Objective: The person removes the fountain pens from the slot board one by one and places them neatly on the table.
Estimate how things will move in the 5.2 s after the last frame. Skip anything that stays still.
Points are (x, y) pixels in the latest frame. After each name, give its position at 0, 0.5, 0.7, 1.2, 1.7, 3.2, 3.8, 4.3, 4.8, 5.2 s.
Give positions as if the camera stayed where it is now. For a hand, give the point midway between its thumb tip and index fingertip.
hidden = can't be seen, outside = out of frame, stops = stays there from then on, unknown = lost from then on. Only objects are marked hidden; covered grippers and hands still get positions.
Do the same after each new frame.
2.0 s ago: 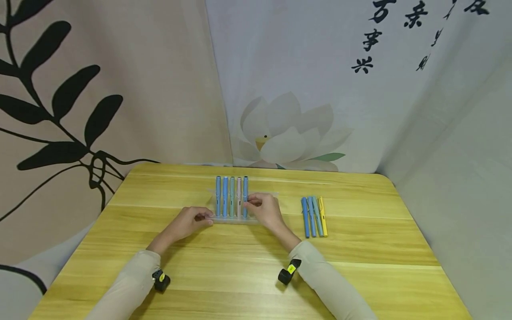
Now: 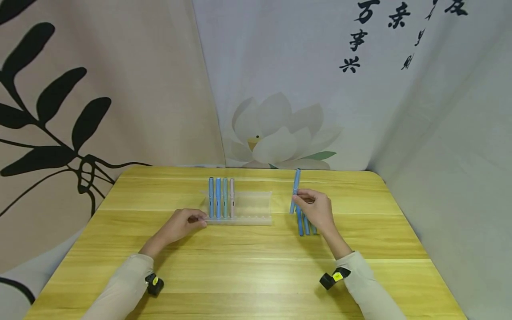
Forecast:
light blue fountain pen: (295, 191) (315, 192) (320, 195) (325, 205) (325, 211) (321, 215) stops
right hand: (289, 194) (309, 195) (314, 197) (320, 206) (320, 211) (303, 200) (273, 201) (252, 203) (238, 204) (231, 203)

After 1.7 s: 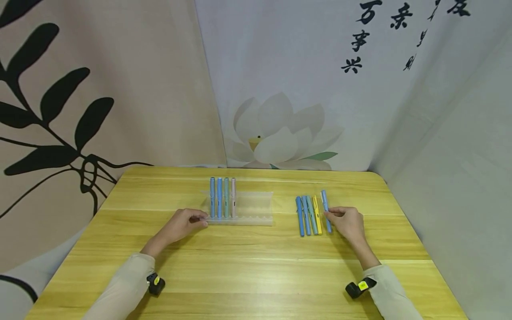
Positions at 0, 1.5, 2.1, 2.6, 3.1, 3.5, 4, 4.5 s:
right hand: (321, 211) (304, 200) (274, 201) (253, 203) (239, 204) (232, 203) stops

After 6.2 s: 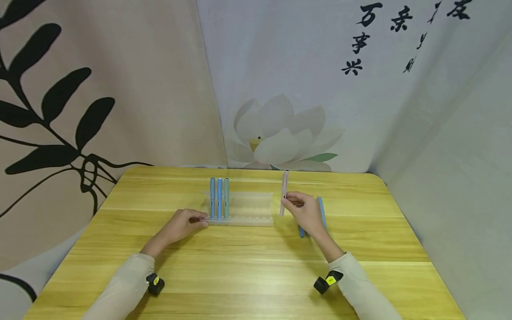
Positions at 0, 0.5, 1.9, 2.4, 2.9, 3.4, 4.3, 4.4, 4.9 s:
pale pink fountain pen: (284, 193) (304, 195) (329, 211) (333, 214) (332, 215) (329, 217) stops
right hand: (278, 198) (299, 199) (327, 212) (331, 213) (329, 215) (327, 218) (307, 206) (302, 205) (276, 202)

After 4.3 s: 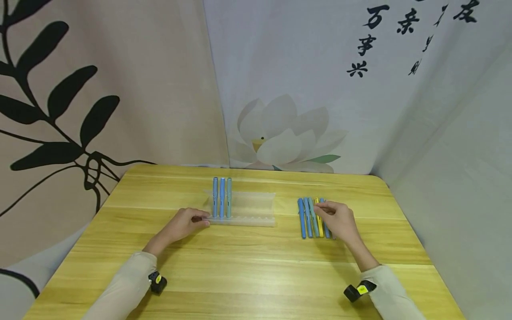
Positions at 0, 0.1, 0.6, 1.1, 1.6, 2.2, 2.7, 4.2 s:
pale green fountain pen: (230, 198) (230, 198) (230, 198) (230, 198) (230, 198) (230, 198) (229, 198) (261, 193)
right hand: (310, 207) (305, 206) (278, 203) (254, 205) (236, 204) (224, 203) (222, 204) (255, 198)

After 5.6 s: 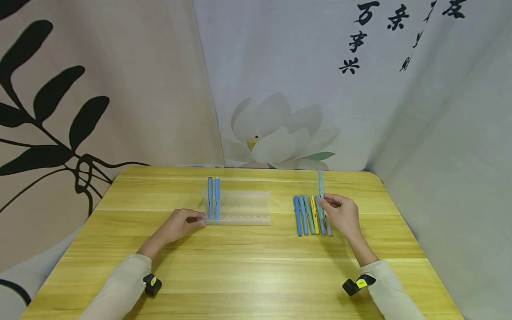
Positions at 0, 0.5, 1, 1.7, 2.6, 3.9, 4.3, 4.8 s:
pale green fountain pen: (322, 194) (330, 200) (335, 208) (334, 213) stops
right hand: (315, 197) (325, 203) (328, 211) (328, 215) (327, 216) (263, 201) (240, 204) (222, 204)

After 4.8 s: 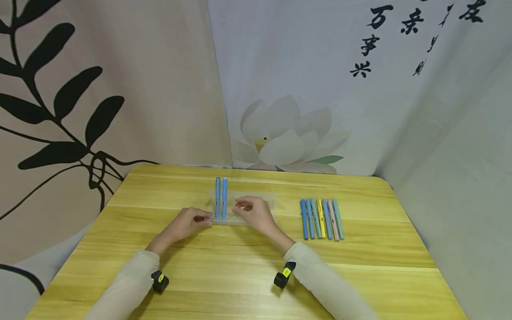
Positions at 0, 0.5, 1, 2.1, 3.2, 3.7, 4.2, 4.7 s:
blue fountain pen with white tip: (225, 198) (225, 198) (224, 198) (232, 193) (272, 193) (294, 193) (315, 194) (334, 198)
right hand: (229, 204) (221, 202) (219, 205) (226, 199) (266, 198) (287, 198) (309, 199) (328, 203)

